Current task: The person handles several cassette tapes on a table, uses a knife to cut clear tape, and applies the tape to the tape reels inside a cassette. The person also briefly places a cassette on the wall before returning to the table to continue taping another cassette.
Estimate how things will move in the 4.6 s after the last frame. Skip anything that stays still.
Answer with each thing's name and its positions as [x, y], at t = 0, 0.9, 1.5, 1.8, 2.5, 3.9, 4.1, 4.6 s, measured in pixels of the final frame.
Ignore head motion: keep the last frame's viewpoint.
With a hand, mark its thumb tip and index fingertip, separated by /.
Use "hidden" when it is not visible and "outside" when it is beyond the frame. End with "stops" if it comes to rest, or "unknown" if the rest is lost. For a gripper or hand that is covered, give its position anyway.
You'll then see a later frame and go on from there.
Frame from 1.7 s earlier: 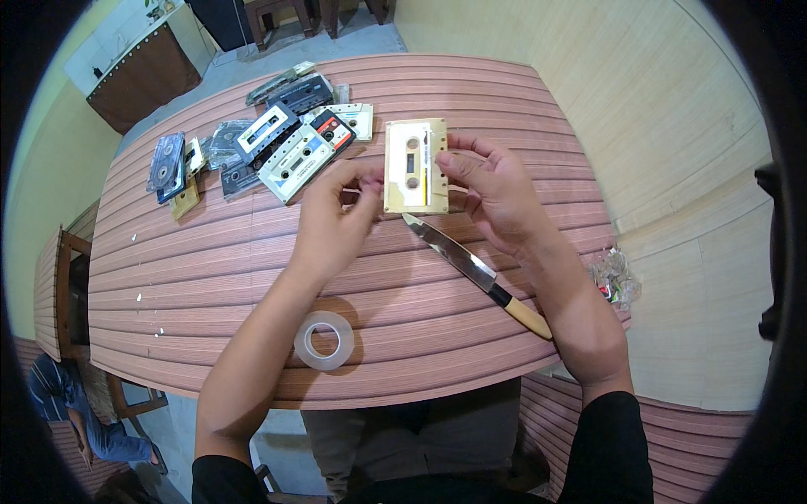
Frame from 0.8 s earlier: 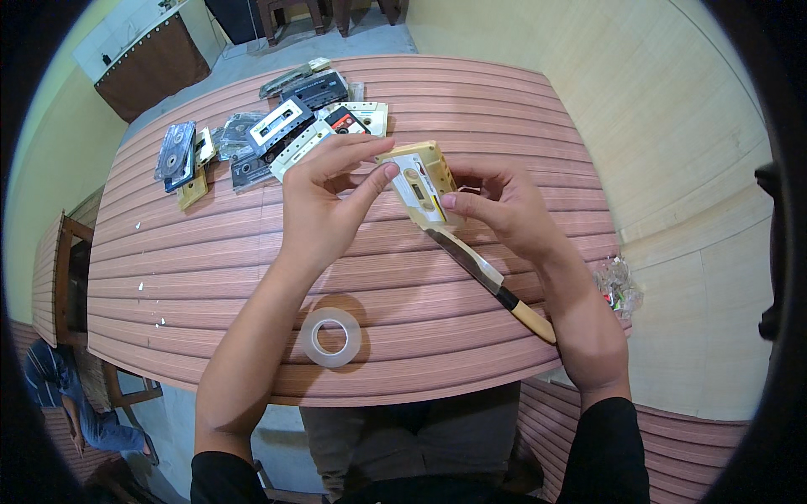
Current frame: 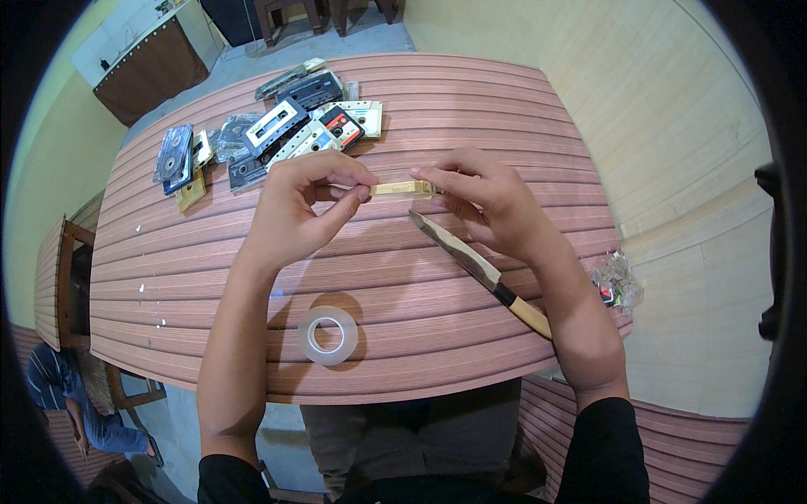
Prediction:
beige cassette tape with white label: [403, 189] [430, 166] [432, 162] [432, 162] [432, 158] [418, 163] stops
left hand: [363, 194]/[372, 181] [373, 185]/[373, 180] [407, 211]/[378, 212] [397, 203]/[390, 204] [398, 188]/[393, 173] stops
right hand: [446, 207]/[412, 173] [443, 170]/[444, 166] [451, 155]/[445, 158] [447, 158]/[442, 156] [451, 156]/[443, 150] [427, 183]/[427, 162] stops

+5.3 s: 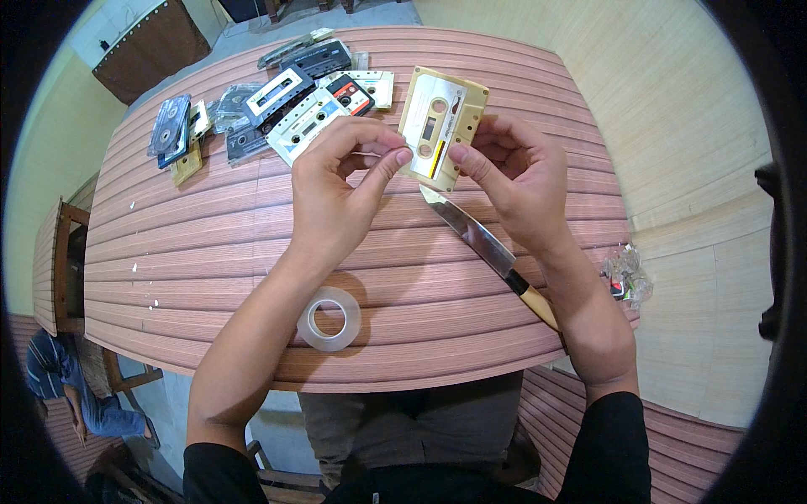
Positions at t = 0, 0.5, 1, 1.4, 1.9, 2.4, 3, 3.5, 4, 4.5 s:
beige cassette tape with white label: [440, 129] [446, 125] [451, 118] [451, 117] [442, 125] [452, 122] [465, 118] [467, 131] [491, 113] [508, 99]
left hand: [405, 156]/[399, 141] [407, 158]/[404, 145] [405, 158]/[416, 118] [404, 156]/[411, 127] [393, 149]/[392, 137] [387, 149]/[384, 136] [366, 157]/[380, 148] [286, 139]/[277, 114] [210, 247]/[178, 206] [352, 226]/[370, 169]
right hand: [449, 153]/[450, 127] [453, 147]/[456, 128] [460, 142]/[463, 120] [460, 144]/[464, 120] [453, 149]/[456, 126] [472, 128]/[463, 111] [476, 120]/[476, 107] [495, 118]/[462, 101] [520, 112]/[477, 79] [526, 95]/[492, 69]

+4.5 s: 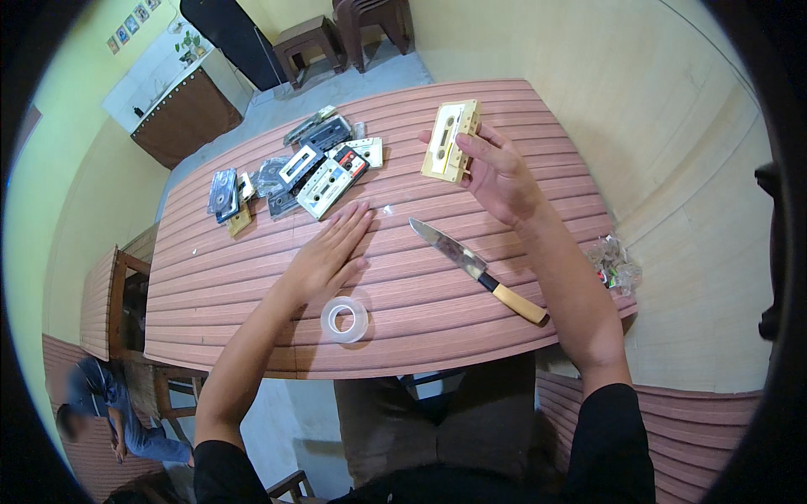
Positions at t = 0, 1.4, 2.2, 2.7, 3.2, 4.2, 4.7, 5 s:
beige cassette tape with white label: [450, 141] [509, 97] [449, 137] [435, 179] [188, 233] [53, 271] [58, 220] [61, 207]
left hand: [364, 257]/[373, 214] [561, 151]/[571, 166] [469, 214]/[472, 191] [373, 254]/[333, 202] [185, 273]/[168, 275] [49, 275]/[57, 268] [59, 225]/[64, 223] [61, 209]/[66, 207]
right hand: [458, 135]/[438, 121] [517, 92]/[504, 81] [453, 139]/[441, 113] [453, 201]/[421, 155] [168, 242]/[197, 213] [51, 283]/[57, 244] [58, 221]/[50, 214] [57, 216]/[52, 216]

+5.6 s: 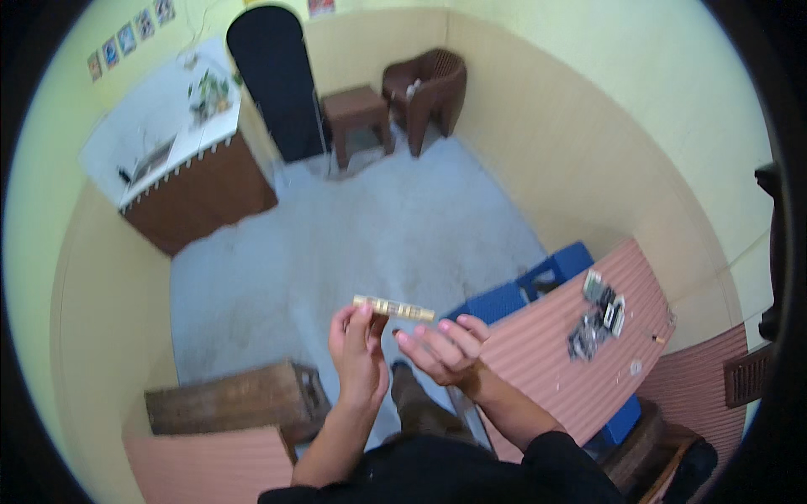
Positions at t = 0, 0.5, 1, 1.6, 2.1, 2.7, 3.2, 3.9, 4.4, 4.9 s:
beige cassette tape with white label: [393, 309] [366, 162] [408, 60] [478, 48] [485, 25] [505, 14] outside outside stops
left hand: [361, 308]/[356, 306] [355, 158]/[356, 164] [398, 80]/[397, 40] [470, 59]/[469, 35] [476, 34]/[478, 15] [499, 21]/[503, 7] outside outside outside outside
right hand: [406, 342]/[396, 336] [384, 171]/[377, 147] [409, 77]/[419, 38] [481, 55]/[482, 35] [487, 32]/[489, 16] [510, 21]/[509, 8] outside outside stops

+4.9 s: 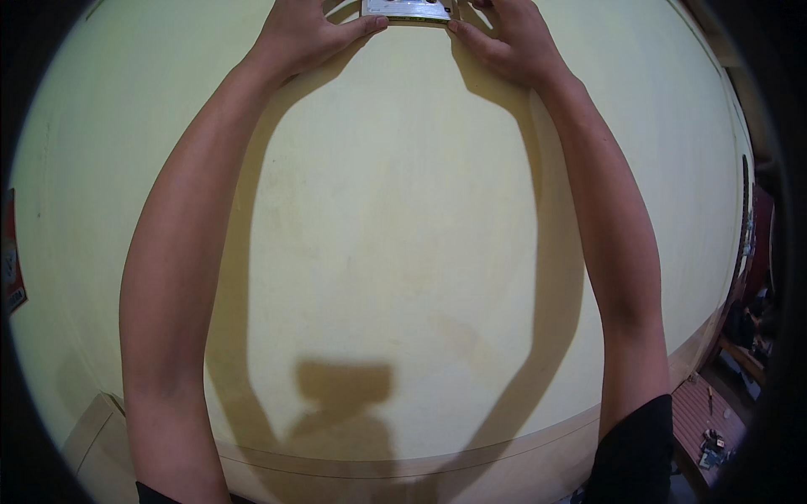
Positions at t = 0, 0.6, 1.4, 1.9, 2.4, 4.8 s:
beige cassette tape with white label: [410, 8] [398, 4] [401, 5] [398, 10] [400, 8] outside
left hand: [381, 26]/outside [377, 17]/outside [381, 23]/outside [382, 22]/outside [377, 30]/outside [332, 19]/outside

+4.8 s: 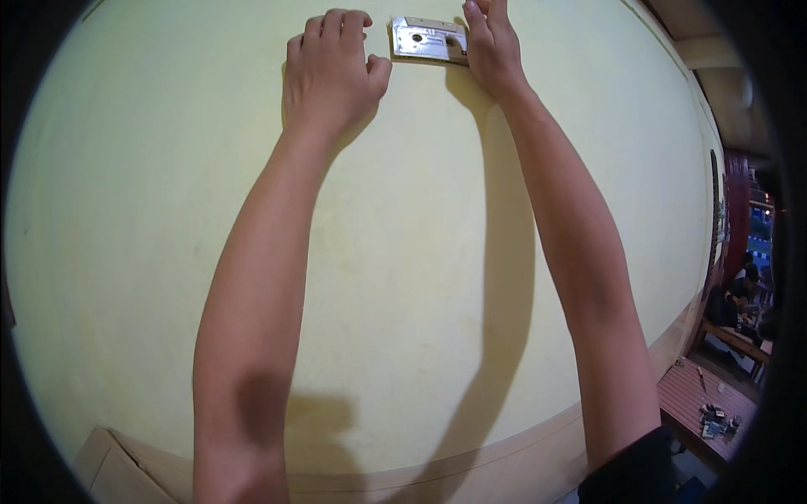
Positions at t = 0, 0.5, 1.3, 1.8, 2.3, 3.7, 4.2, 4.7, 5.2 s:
left hand: [369, 58]/[358, 25] [379, 129]/[372, 69] outside/[390, 496] unknown
right hand: [465, 3]/outside [483, 87]/[502, 50] outside/[535, 502] unknown

